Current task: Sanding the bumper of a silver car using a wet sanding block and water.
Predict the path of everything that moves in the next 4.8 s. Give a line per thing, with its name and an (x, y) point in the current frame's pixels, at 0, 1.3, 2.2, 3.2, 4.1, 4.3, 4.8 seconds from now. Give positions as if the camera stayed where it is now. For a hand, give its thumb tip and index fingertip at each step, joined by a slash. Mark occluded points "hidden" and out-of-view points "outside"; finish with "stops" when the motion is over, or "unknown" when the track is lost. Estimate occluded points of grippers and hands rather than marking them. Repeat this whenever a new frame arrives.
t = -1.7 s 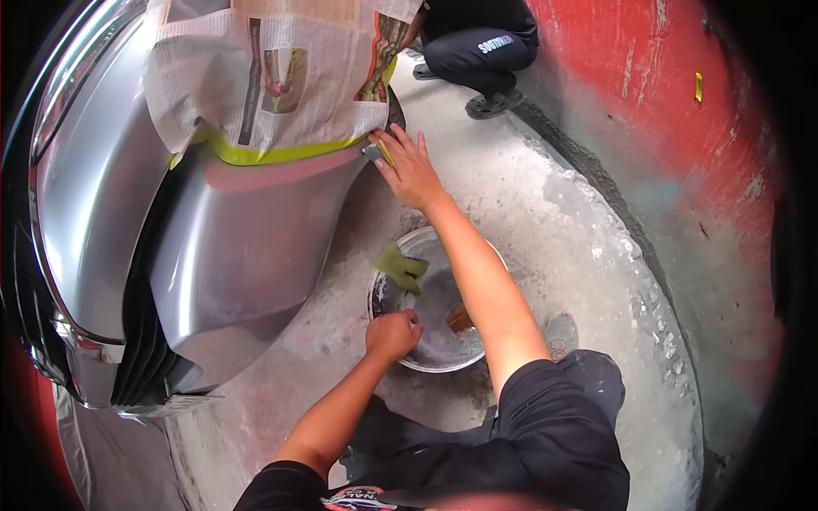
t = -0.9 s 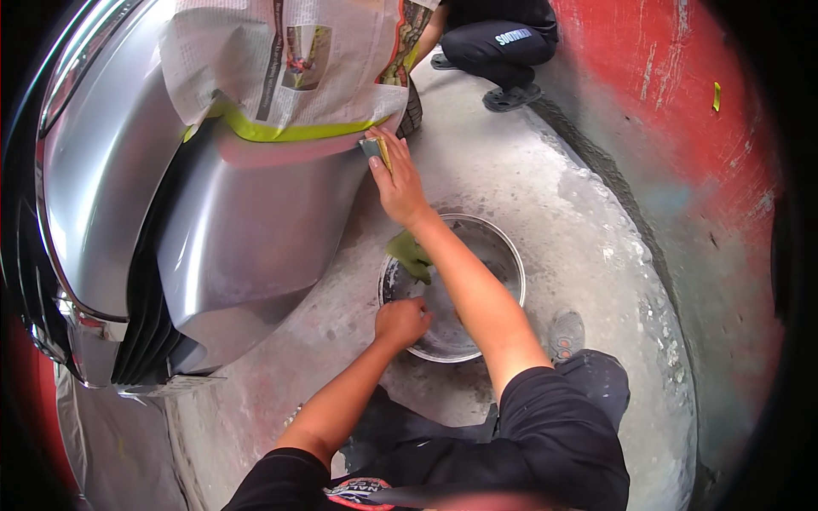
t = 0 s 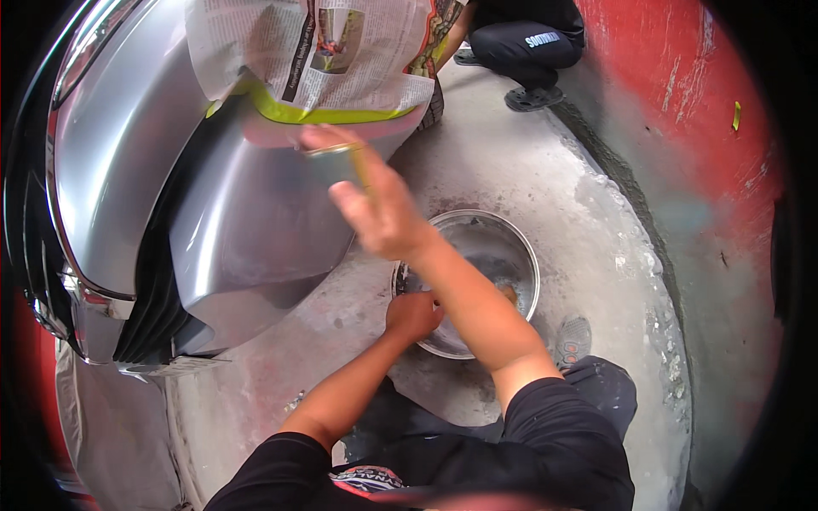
grey and yellow sandpaper sheet: (345, 158) (470, 224) (401, 144) (401, 147) (436, 186) (448, 194) (467, 237)
right hand: (335, 189)/(317, 141) (463, 218)/(468, 217) (384, 140)/(411, 130) (383, 142)/(406, 132) (457, 180)/(434, 170) (472, 188)/(460, 185) (477, 237)/(475, 254)

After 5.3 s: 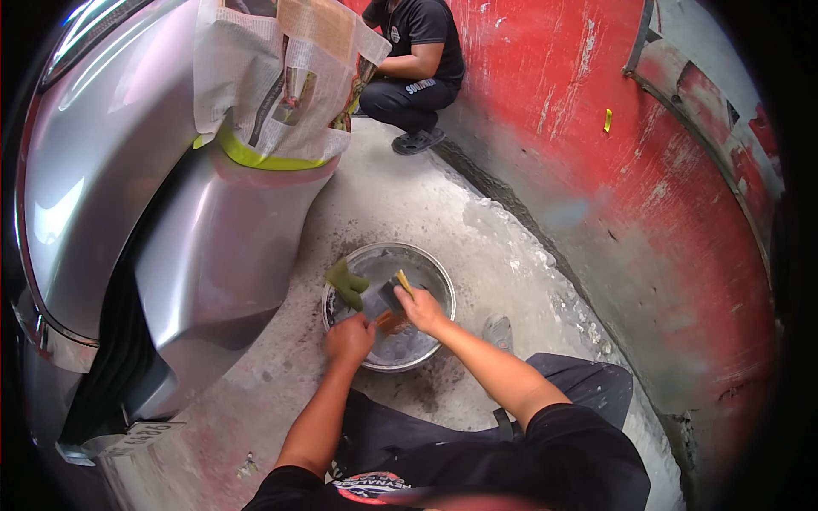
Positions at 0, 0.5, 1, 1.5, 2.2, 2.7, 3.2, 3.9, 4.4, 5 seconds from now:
grey and yellow sandpaper sheet: (396, 290) hidden hidden hidden (378, 204) (265, 255) (275, 219) (309, 193) (296, 209) (278, 248)
left hand: (373, 326)/(363, 329) (372, 332)/(363, 334) (368, 335)/(359, 339) (377, 332)/(367, 334) (366, 339)/(356, 339) (367, 338)/(357, 342) (361, 340)/(348, 344) (366, 343)/(348, 332) (358, 340)/(344, 334) (366, 337)/(356, 342)
right hand: (399, 285)/(401, 296) (397, 316)/(398, 314) (396, 331)/(397, 325) (393, 306)/(392, 305) (377, 209)/(374, 212) (256, 260)/(288, 225) (262, 222)/(296, 198) (295, 191)/(327, 177) (281, 209)/(309, 190) (263, 255)/(293, 223)

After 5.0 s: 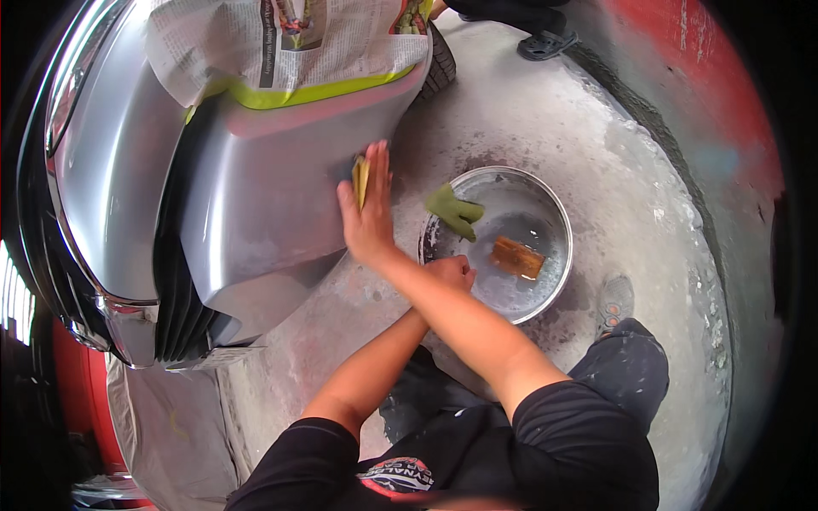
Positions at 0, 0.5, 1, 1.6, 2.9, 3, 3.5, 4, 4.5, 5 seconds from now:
grey and yellow sandpaper sheet: (359, 178) (363, 168) (374, 120) (348, 137) (292, 195) (355, 168) (473, 144) (472, 149) (473, 147) (481, 127)
left hand: (475, 272)/(464, 275) (480, 274)/(467, 275) (470, 275)/(460, 274) (474, 274)/(464, 274) (476, 274)/(465, 274) (476, 276)/(465, 273) (479, 265)/(469, 266) (494, 365)/(607, 386) (482, 423)/(590, 500) (479, 407)/(564, 469)
right hand: (339, 187)/(378, 147) (346, 178)/(381, 139) (348, 137)/(388, 104) (332, 152)/(369, 106) (279, 219)/(293, 138) (334, 186)/(362, 129) (487, 128)/(478, 141) (482, 128)/(481, 154) (484, 128)/(477, 151) (498, 116)/(476, 116)

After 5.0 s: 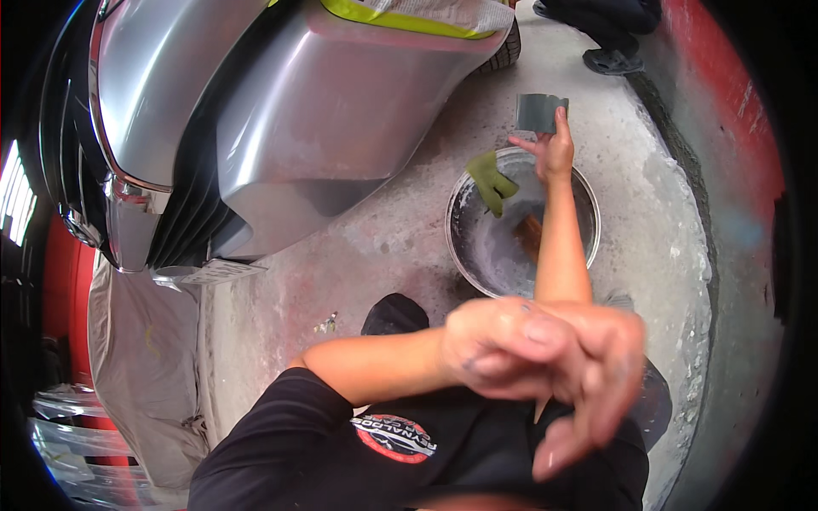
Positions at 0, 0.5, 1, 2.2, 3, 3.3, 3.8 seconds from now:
grey and yellow sandpaper sheet: (541, 112) (448, 143) (365, 210) (305, 206) (326, 208) (326, 200) (303, 203)
left hand: (566, 324)/(594, 433) (493, 260)/(487, 250) (502, 253)/(496, 250) (503, 254)/(496, 251) (503, 255)/(498, 251) (506, 257)/(501, 254) (499, 259)/(492, 256)
right hand: (561, 107)/(538, 102) (439, 151)/(456, 109) (362, 240)/(356, 179) (313, 245)/(279, 182) (333, 243)/(297, 188) (336, 231)/(299, 176) (320, 231)/(274, 183)

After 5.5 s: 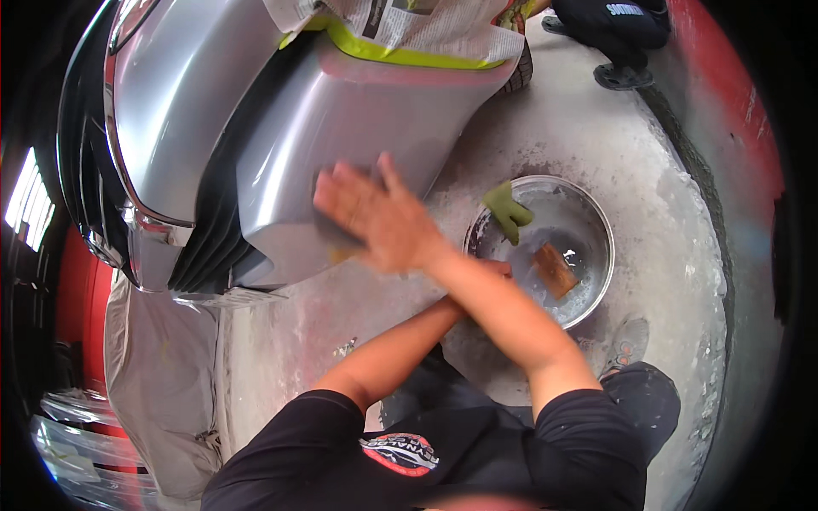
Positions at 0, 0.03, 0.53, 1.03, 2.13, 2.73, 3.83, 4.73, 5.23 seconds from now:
grey and yellow sandpaper sheet: (341, 222) (345, 202) (527, 197) hidden (340, 126) (371, 183) (458, 105) (464, 106) (456, 108)
left hand: (508, 289)/(499, 280) (507, 289)/(499, 277) (517, 291)/(505, 290) (527, 291)/(515, 292) (521, 287)/(514, 289) (520, 286)/(508, 287) (511, 284)/(497, 288) (497, 283)/(476, 286) (490, 300)/(478, 288)
right hand: (342, 237)/(318, 182) (346, 236)/(321, 184) (534, 193)/(524, 188) (541, 277)/(547, 272) (317, 151)/(358, 76) (350, 210)/(382, 142) (428, 106)/(462, 92) (450, 99)/(475, 94) (443, 106)/(472, 99)

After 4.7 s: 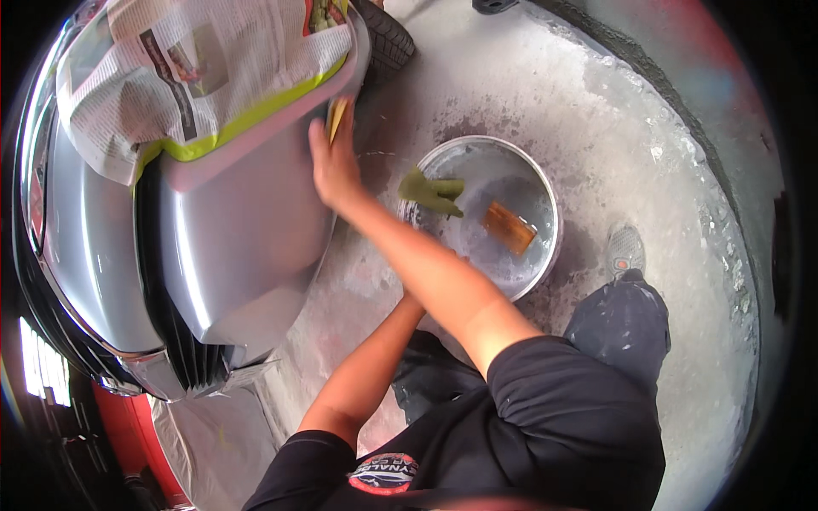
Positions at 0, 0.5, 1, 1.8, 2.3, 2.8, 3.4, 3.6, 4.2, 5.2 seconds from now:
grey and yellow sandpaper sheet: (336, 120) (331, 126) (427, 65) (346, 158) (364, 97) (469, 140) (512, 197) (512, 203) (476, 208) (322, 159)
left hand: (463, 260)/(444, 271) (465, 278)/(450, 271) (467, 260)/(452, 270) (474, 257)/(451, 273) (467, 263)/(453, 255) (475, 252)/(462, 262) (482, 249)/(474, 252) (482, 248)/(473, 252) (473, 239)/(464, 243) (474, 246)/(464, 238)
right hand: (314, 125)/(345, 100) (314, 134)/(345, 105) (425, 55)/(428, 58) (324, 172)/(352, 140) (345, 102)/(340, 90) (456, 133)/(464, 123) (500, 196)/(506, 183) (504, 201)/(508, 185) (467, 191)/(467, 186) (321, 150)/(290, 123)

